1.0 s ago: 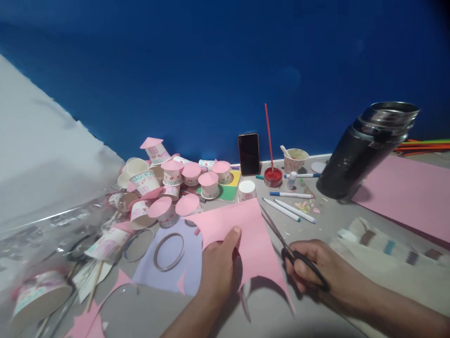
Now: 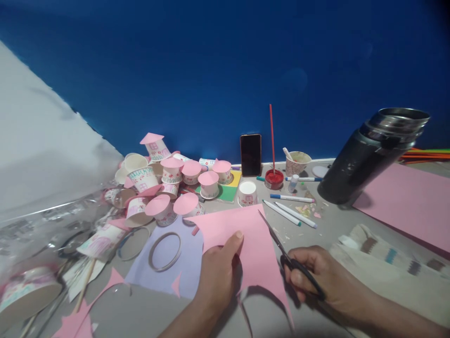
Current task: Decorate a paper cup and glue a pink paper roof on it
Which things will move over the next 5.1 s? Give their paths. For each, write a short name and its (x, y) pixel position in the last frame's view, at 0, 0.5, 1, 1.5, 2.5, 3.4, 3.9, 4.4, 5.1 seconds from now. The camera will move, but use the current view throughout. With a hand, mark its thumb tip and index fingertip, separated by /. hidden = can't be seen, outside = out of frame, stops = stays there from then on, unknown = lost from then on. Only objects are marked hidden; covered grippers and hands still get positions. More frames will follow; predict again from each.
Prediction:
black-handled scissors: (287, 256) (286, 255) (285, 256) (285, 258) (286, 260) (286, 263) (285, 266) (286, 268) (285, 270)
pink paper piece with curved cutouts: (247, 245) (246, 245) (245, 246) (242, 247) (239, 249) (235, 254) (232, 254) (232, 256) (231, 260)
right hand: (287, 273)/(299, 290) (284, 271)/(298, 292) (281, 274)/(298, 291) (279, 280)/(298, 292) (284, 281)/(301, 298) (285, 283)/(301, 299) (288, 286)/(305, 303) (289, 288)/(305, 304) (290, 290)/(307, 310)

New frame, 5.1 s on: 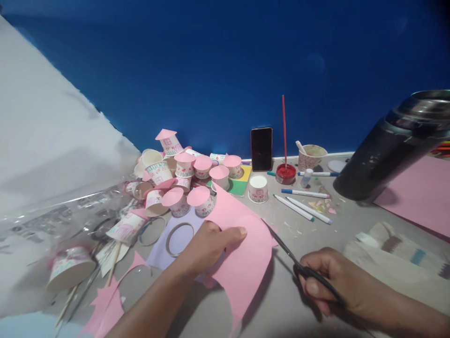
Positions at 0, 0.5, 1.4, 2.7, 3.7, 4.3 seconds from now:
black-handled scissors: (297, 262) (298, 265) (299, 267) (299, 273) (301, 279) (302, 284)
pink paper piece with curved cutouts: (242, 249) (242, 253) (241, 253) (236, 261) (235, 266) (233, 272)
left hand: (244, 231)/(222, 256) (246, 234)/(215, 251) (246, 235)/(219, 249) (248, 245)/(216, 254) (252, 259)/(214, 253) (253, 270)/(214, 254)
right hand: (301, 280)/(318, 302) (302, 286)/(316, 304) (303, 292)/(315, 306) (305, 299)/(317, 310) (311, 314)/(321, 321) (314, 322)/(322, 327)

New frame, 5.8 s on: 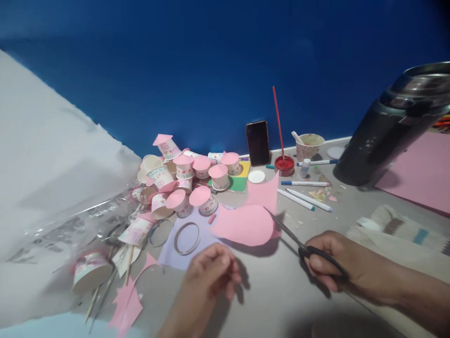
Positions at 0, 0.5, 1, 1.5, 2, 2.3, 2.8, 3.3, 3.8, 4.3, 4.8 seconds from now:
black-handled scissors: (302, 247) (306, 256) (304, 252) (304, 253) stops
left hand: (230, 252)/(228, 263) (255, 229)/(248, 221) (256, 224)/(252, 209) (257, 225)/(250, 207) (259, 227)/(252, 210) (259, 228)/(248, 210) (256, 228)/(237, 207) (260, 230)/(253, 210) (260, 230)/(253, 208) (259, 231)/(255, 210) (263, 233)/(262, 210)
right hand: (304, 257)/(323, 281) (304, 277)/(325, 291) (308, 280)/(321, 291) (306, 277)/(318, 288) (308, 278)/(324, 289) (309, 281)/(324, 290) (309, 281)/(322, 290) (310, 283)/(322, 293) (308, 278)/(326, 293) (312, 279)/(324, 295) (310, 282)/(327, 297)

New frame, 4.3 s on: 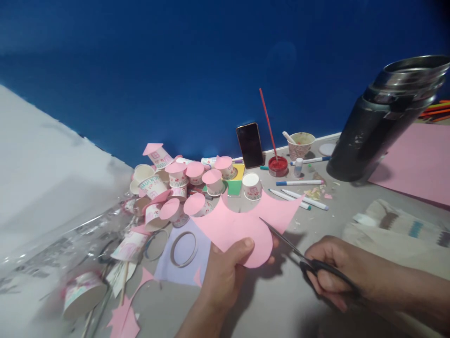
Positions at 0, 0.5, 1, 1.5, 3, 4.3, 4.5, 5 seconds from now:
left hand: (254, 239)/(250, 216) (257, 241)/(256, 216) (257, 243)/(261, 218) (259, 243)/(266, 230) (251, 230)/(249, 238) (253, 229)/(251, 225) (253, 231)/(251, 227) (251, 234)/(251, 229)
right hand: (311, 286)/(326, 300) (309, 289)/(329, 302) (310, 291)/(327, 302) (310, 286)/(328, 300) (302, 284)/(324, 292) (302, 282)/(329, 295) (304, 284)/(328, 296) (313, 294)/(330, 303)

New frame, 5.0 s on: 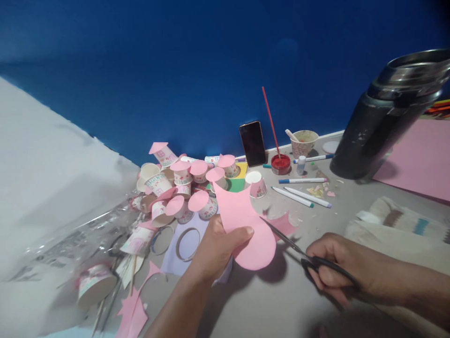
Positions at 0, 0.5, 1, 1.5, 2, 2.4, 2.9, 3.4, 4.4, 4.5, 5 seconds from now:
black-handled scissors: (306, 257) (305, 258) (308, 261) (308, 264) (308, 263) (308, 266) (308, 267) (309, 265) (309, 269) (307, 259) (302, 242)
pink paper piece with curved cutouts: (247, 223) (245, 223) (247, 225) (247, 227) (247, 227) (248, 228) (250, 231) (252, 231) (253, 235) (254, 223) (257, 204)
left hand: (253, 228)/(253, 224) (254, 230)/(255, 222) (256, 233)/(255, 229) (257, 237)/(258, 229) (256, 240)/(260, 225) (255, 243)/(255, 236) (257, 244)/(259, 238) (258, 245)/(249, 242) (257, 253)/(252, 251) (258, 248)/(252, 250) (259, 216)/(257, 215)
right hand: (313, 286)/(330, 295) (308, 283)/(335, 298) (312, 289)/(336, 301) (313, 288)/(338, 302) (313, 292)/(340, 306) (315, 294)/(338, 305) (314, 296)/(336, 303) (313, 293)/(330, 301) (316, 296)/(336, 304) (312, 288)/(333, 298) (297, 263)/(319, 274)

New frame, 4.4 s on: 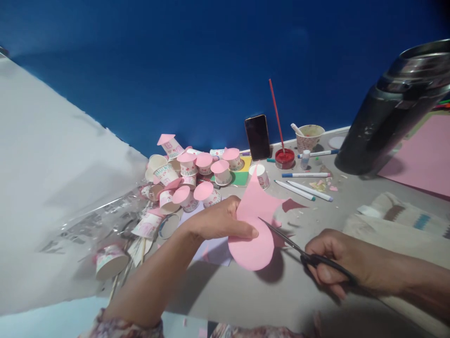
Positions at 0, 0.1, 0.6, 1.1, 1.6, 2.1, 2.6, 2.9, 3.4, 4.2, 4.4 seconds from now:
black-handled scissors: (305, 254) (304, 246) (301, 230) stops
pink paper piece with curved cutouts: (255, 221) (256, 210) (259, 193) (262, 191) (264, 194) stops
left hand: (257, 237)/(253, 236) (258, 232)/(253, 235) (261, 203)/(259, 204) (264, 199)/(261, 195) (267, 202)/(266, 197) (265, 200)/(268, 195) (267, 199)/(269, 199) (265, 199)/(266, 197) (266, 197)/(268, 197) (267, 199)/(269, 200) (267, 199)/(268, 201)
right hand: (310, 276)/(329, 286) (307, 270)/(326, 281) (294, 247)/(315, 259) (296, 248)/(312, 260) (297, 250)/(312, 260) (297, 243)/(313, 260) (298, 248)/(312, 259) (299, 249)/(316, 263) (297, 249)/(315, 261) (299, 251)/(312, 261) (298, 249)/(317, 263)

